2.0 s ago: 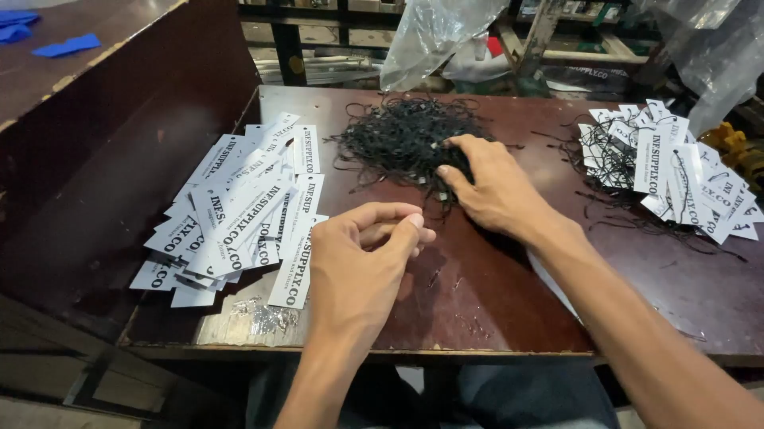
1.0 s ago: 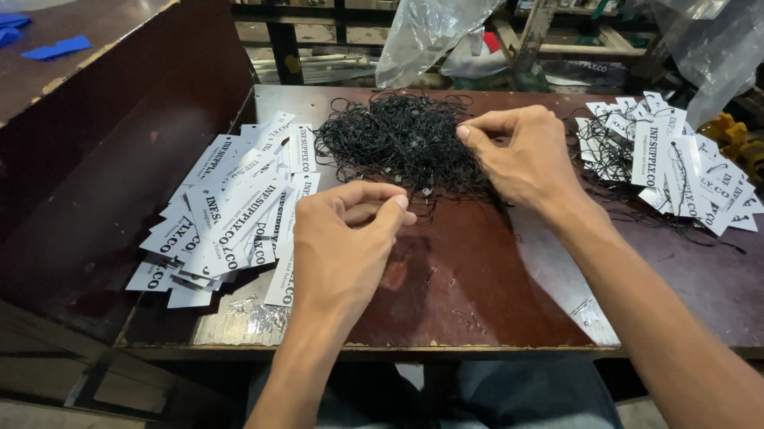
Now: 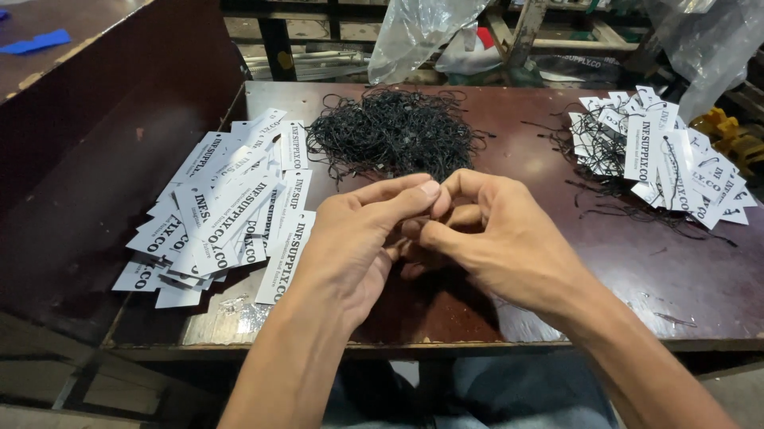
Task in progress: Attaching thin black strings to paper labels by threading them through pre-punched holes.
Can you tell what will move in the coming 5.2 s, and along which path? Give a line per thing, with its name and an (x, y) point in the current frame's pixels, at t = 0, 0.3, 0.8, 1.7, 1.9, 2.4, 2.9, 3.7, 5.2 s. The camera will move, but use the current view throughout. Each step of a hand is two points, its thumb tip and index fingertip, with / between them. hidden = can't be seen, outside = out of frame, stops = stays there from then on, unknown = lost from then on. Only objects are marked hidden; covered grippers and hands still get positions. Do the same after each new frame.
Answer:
thin black string: (427, 217) (419, 214) (380, 192) (333, 183) (337, 200) (332, 190) (297, 221) (380, 171) (436, 206)
left hand: (436, 191)/(435, 183) (414, 182)/(401, 163) (363, 169)/(343, 131) (296, 141)/(269, 127) (310, 158)/(287, 139) (300, 180)/(281, 157) (267, 168)/(238, 145) (345, 200)/(315, 168) (272, 175)/(255, 149)
right hand: (412, 226)/(430, 227) (411, 232)/(432, 231) (425, 230)/(426, 238) (429, 238)/(430, 246) (382, 206)/(387, 208) (392, 176)/(397, 182) (331, 211)/(339, 217) (400, 141)/(404, 144) (464, 198)/(448, 206)

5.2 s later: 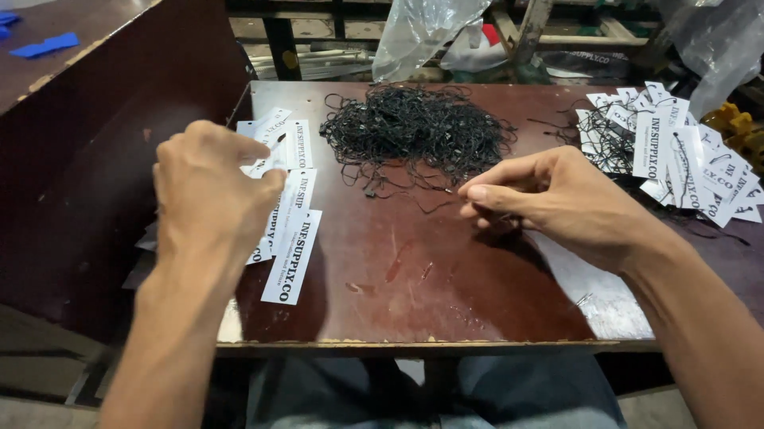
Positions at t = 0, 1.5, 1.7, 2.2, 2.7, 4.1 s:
white printed paper label: hidden (390, 212) (392, 210) (400, 213) (404, 234) (426, 244)
thin black string: (444, 204) (423, 210) (424, 209) (426, 205) (413, 199) (393, 199)
left hand: (280, 173)/(263, 147) (405, 214)/(424, 209) (406, 215)/(426, 189) (416, 217)/(422, 193) (420, 219)/(433, 216) (411, 199)/(400, 196)
right hand: (472, 197)/(456, 204) (423, 200)/(417, 199) (419, 196)/(413, 196) (426, 197)/(415, 193) (415, 196)/(404, 192) (407, 195)/(395, 174)

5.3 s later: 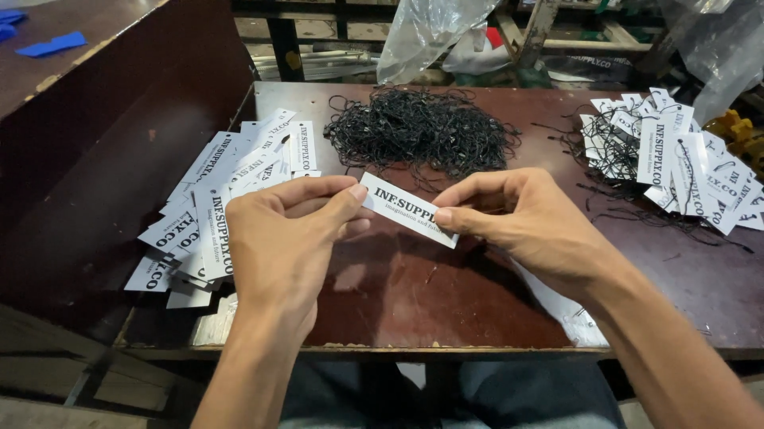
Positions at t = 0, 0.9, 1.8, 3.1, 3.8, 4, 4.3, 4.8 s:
white printed paper label: (412, 211) (422, 205) (409, 187) (532, 126) (662, 172) (661, 174) (659, 174) (652, 175)
thin black string: (362, 189) (360, 174) (407, 202) (524, 158) (670, 160) (673, 156) (670, 157) (663, 160)
left hand: (367, 186)/(366, 185) (331, 169)/(324, 162) (420, 212)/(414, 206) (474, 246)/(474, 248) (451, 240)/(454, 245) (453, 232)/(460, 234) (436, 229)/(446, 239) (429, 235)/(441, 243)
right hand: (435, 218)/(430, 222) (453, 215)/(451, 213) (437, 202)/(434, 198) (547, 159)/(540, 152) (692, 201)/(658, 186) (630, 170)/(653, 178) (561, 170)/(573, 168) (447, 143)/(453, 145)

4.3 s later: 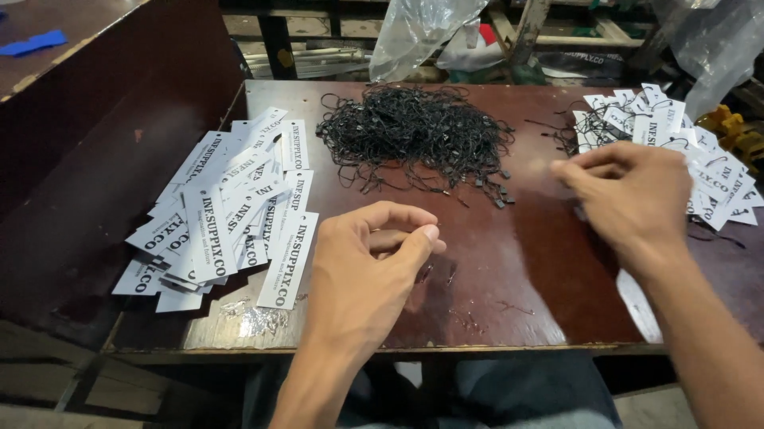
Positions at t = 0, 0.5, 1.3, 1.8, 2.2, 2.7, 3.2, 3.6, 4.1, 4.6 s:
thin black string: hidden hidden (449, 135) (458, 131) (469, 137) (406, 186) (400, 180) (403, 217) (433, 216) (448, 205)
left hand: (429, 228)/(440, 237) (422, 233)/(434, 242) (420, 236)/(432, 243) (422, 234)/(433, 240) (420, 231)/(433, 238) (400, 173)/(427, 214) (403, 184)/(400, 182) (397, 189)/(403, 171) (432, 230)/(441, 207) (426, 262)/(450, 257)
right hand: (554, 167)/(567, 164) (440, 140)/(447, 143) (452, 128)/(442, 125) (445, 116)/(462, 104) (463, 122)/(466, 106) (407, 189)/(413, 174) (404, 207)/(405, 190) (426, 185)/(422, 223) (433, 179)/(425, 183) (468, 151)/(462, 151)

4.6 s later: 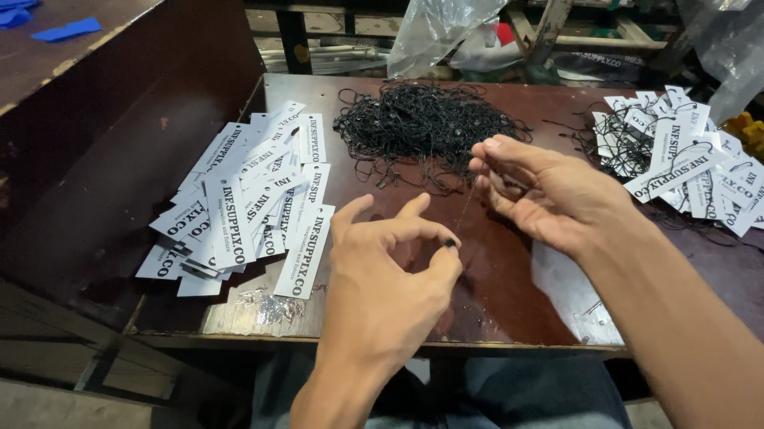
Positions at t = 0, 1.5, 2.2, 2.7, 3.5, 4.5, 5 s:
white printed paper label: (230, 219) (228, 203) (231, 212) (245, 204) (419, 215) (438, 214) (442, 210)
thin black string: (467, 200) (466, 221) (460, 200) (452, 210) (452, 210) (461, 198) (466, 191)
left hand: (446, 256)/(469, 252) (267, 200)/(216, 182) (246, 222)/(219, 188) (236, 219)/(244, 170) (416, 195)/(425, 166) (445, 181)/(441, 160) (451, 176)/(442, 157)
right hand: (488, 147)/(482, 147) (480, 180)/(488, 177) (457, 151)/(463, 145) (438, 187)/(440, 178) (445, 191)/(443, 186) (452, 183)/(444, 186) (459, 172)/(448, 180)

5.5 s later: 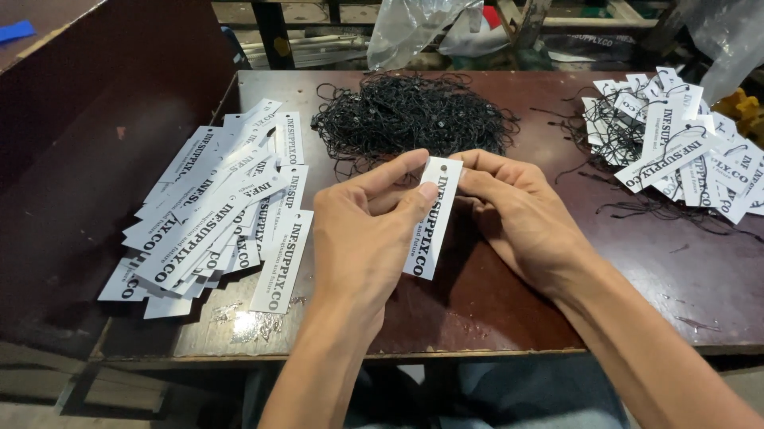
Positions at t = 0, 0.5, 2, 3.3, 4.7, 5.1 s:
white printed paper label: (430, 219) (430, 220) (399, 205) (404, 194) (416, 158) (504, 135)
thin black string: (455, 191) (442, 192) (365, 207) (406, 185) (419, 162) (507, 138)
left hand: (439, 186)/(430, 153) (431, 187)/(441, 176) (361, 168)/(362, 162) (395, 185)/(391, 177) (434, 221)/(437, 224) (446, 235)/(445, 229)
right hand: (449, 170)/(443, 176) (440, 179)/(435, 187) (434, 222)/(419, 219) (423, 211)/(422, 217) (435, 190)/(438, 182) (519, 170)/(518, 156)

